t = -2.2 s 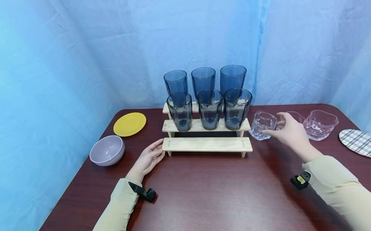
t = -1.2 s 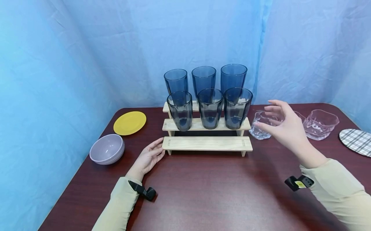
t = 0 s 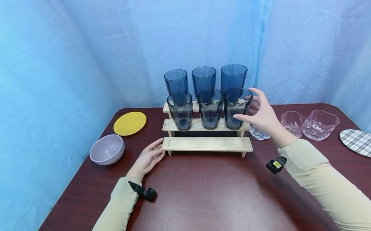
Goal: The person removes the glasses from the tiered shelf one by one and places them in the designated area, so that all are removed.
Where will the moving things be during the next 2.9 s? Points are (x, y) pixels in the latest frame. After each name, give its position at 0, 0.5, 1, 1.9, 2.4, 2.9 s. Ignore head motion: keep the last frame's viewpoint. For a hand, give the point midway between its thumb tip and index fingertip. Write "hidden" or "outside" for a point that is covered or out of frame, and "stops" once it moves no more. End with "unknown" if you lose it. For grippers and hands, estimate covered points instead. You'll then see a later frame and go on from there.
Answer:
large dark blue glass tumbler: (237, 109) (237, 109) (236, 109) (244, 113) (253, 115) (269, 119)
right hand: (245, 101) (244, 102) (243, 102) (250, 107) (259, 111) (277, 116)

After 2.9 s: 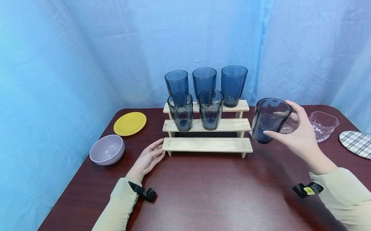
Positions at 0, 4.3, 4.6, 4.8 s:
large dark blue glass tumbler: (269, 120) hidden (342, 136) (341, 136)

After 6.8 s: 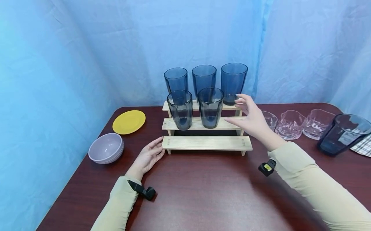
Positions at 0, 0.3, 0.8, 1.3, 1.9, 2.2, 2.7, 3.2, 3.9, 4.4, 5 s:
smoky gray glass tumbler: (210, 108) (210, 108) (210, 108) (210, 108) (211, 109) (212, 110) (215, 111) (222, 116) (245, 124) (263, 129) (285, 131)
right hand: (233, 107) (223, 103) (216, 100) (215, 101) (216, 102) (217, 104) (220, 105) (226, 111) (250, 121) (268, 127) (291, 128)

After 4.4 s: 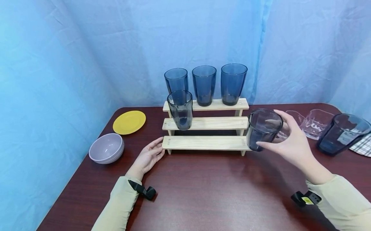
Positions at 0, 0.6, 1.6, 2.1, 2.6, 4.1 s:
smoky gray glass tumbler: (263, 129) (285, 131) (303, 136) (303, 135) (304, 134) (307, 134)
right hand: (267, 127) (291, 128) (310, 129) (310, 128) (311, 129) (319, 131)

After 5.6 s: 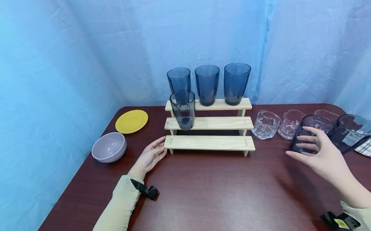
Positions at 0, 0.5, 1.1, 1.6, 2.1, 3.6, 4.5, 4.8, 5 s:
smoky gray glass tumbler: (184, 110) (184, 110) (184, 110) (184, 110) (184, 110) (183, 110) (186, 112) (188, 114) (189, 116)
right hand: (297, 137) (271, 131) (239, 126) (221, 121) (208, 115) (189, 104) (191, 107) (193, 108) (194, 112)

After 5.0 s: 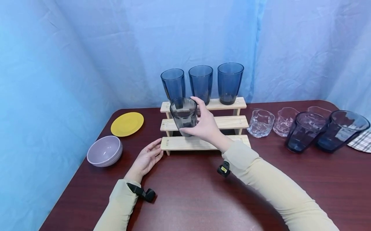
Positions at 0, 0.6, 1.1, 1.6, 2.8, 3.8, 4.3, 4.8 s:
smoky gray glass tumbler: (185, 117) (199, 117) (212, 122) (236, 125) (264, 129) (266, 132) stops
right hand: (189, 112) (203, 113) (216, 119) (241, 123) (268, 124) (270, 126) stops

